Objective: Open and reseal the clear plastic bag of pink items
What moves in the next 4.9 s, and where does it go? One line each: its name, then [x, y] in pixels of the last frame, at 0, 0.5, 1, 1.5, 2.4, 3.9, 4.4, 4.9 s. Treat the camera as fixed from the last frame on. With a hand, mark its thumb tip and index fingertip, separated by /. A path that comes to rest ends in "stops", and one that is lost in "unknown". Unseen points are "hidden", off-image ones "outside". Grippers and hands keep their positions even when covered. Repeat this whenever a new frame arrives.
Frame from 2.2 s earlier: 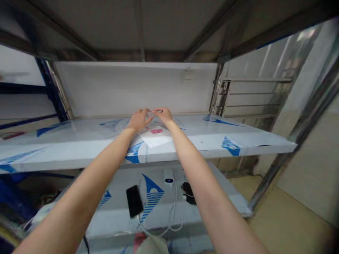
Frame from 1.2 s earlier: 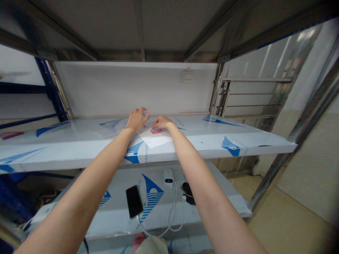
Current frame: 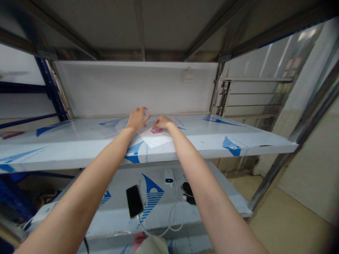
small clear zip bag: [147, 115] [148, 116] [147, 116] [146, 115] [147, 117] [148, 114] [149, 119] [151, 122]
left hand: [151, 115]/[147, 110] [151, 116]/[148, 110] [150, 115]/[146, 110] [149, 115]/[146, 110] [150, 115]/[147, 110] [146, 105]/[144, 106] [149, 110]/[147, 110] [151, 111]/[149, 113]
right hand: [155, 128]/[154, 128] [154, 112]/[155, 113] [154, 115]/[155, 117] [150, 125]/[151, 125] [148, 113]/[149, 114] [153, 108]/[159, 103] [149, 111]/[154, 105] [151, 113]/[155, 107]

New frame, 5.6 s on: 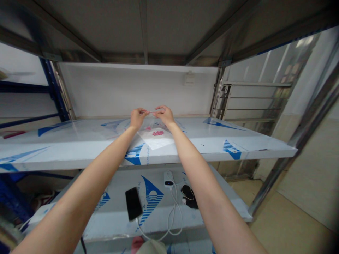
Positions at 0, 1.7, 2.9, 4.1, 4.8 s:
small clear zip bag: [150, 122] [119, 130] stops
small clear zip bag: hidden [166, 123] [157, 120] [152, 120] [152, 121]
left hand: [149, 112]/[148, 113] [130, 127]/[129, 127] [149, 111]/[148, 108] [151, 117]/[150, 119] [151, 119]/[149, 122]
right hand: [153, 115]/[156, 110] [166, 115]/[165, 117] [157, 113]/[156, 113] [150, 115]/[150, 117] [153, 119]/[152, 122]

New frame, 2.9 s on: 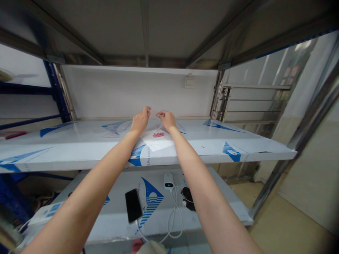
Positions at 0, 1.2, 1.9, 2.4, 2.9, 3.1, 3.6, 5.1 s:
left hand: [150, 113]/[149, 109] [152, 119]/[151, 120] [152, 121]/[150, 124] [152, 122]/[150, 125] [152, 122]/[151, 125] [150, 121]/[149, 124] [152, 122]/[150, 125] [160, 128]/[157, 117]
right hand: [158, 114]/[157, 115] [151, 117]/[150, 118] [154, 120]/[152, 123] [153, 121]/[153, 124] [155, 122]/[154, 124] [160, 119]/[158, 120] [156, 121]/[154, 122] [157, 119]/[156, 122]

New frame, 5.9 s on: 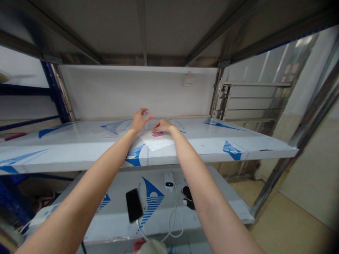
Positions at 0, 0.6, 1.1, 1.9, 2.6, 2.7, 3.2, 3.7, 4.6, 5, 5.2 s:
left hand: [153, 116]/[148, 111] [154, 118]/[150, 114] [156, 120]/[152, 115] [158, 119]/[157, 117] [152, 116]/[148, 111] [152, 117]/[147, 111] [150, 117]/[145, 112] [152, 118]/[147, 112] [148, 117]/[143, 112] [149, 118]/[144, 114] [151, 119]/[146, 114]
right hand: [154, 132]/[153, 132] [155, 118]/[156, 118] [151, 112]/[149, 115] [157, 109]/[156, 116] [157, 115]/[157, 112] [150, 126]/[150, 126] [151, 132]/[152, 132] [150, 118]/[150, 119] [152, 129]/[151, 128] unknown

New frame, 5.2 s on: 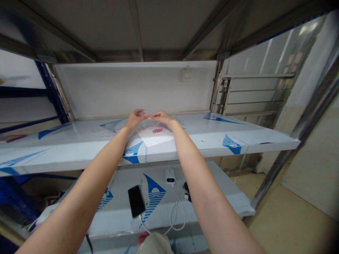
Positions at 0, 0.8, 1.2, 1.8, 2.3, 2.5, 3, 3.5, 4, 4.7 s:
left hand: [149, 116]/[144, 111] [155, 118]/[152, 113] [151, 116]/[147, 111] [150, 116]/[146, 112] [151, 117]/[148, 112] [151, 117]/[148, 112] [151, 117]/[148, 113] [151, 116]/[148, 112] [155, 116]/[152, 111] [150, 114]/[146, 111]
right hand: [150, 120]/[149, 120] [151, 112]/[150, 112] [156, 112]/[154, 106] [155, 121]/[151, 114] [155, 121]/[151, 115] [155, 121]/[151, 115] [153, 129]/[154, 129] [153, 119]/[155, 120] [153, 106]/[153, 109] [159, 116]/[154, 112]

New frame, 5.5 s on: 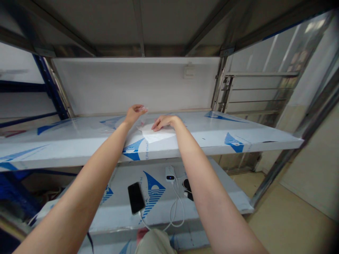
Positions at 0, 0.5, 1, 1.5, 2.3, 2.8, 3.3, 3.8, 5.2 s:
small clear zip bag: [143, 116] [144, 116] [149, 118] [151, 117] [149, 118] [150, 118] [150, 117] [146, 116] [150, 116]
left hand: [148, 110]/[144, 107] [149, 111]/[145, 108] [153, 114]/[150, 110] [154, 115]/[152, 110] [153, 114]/[151, 110] [154, 115]/[151, 110] [154, 115]/[151, 111] [152, 113]/[149, 108] [155, 115]/[153, 111]
right hand: [154, 132]/[152, 130] [154, 131]/[154, 130] [153, 109]/[153, 110] [157, 107]/[153, 108] [157, 118]/[156, 112] [157, 116]/[153, 110] [157, 115]/[152, 110] [154, 123]/[156, 121] [152, 109]/[152, 110]

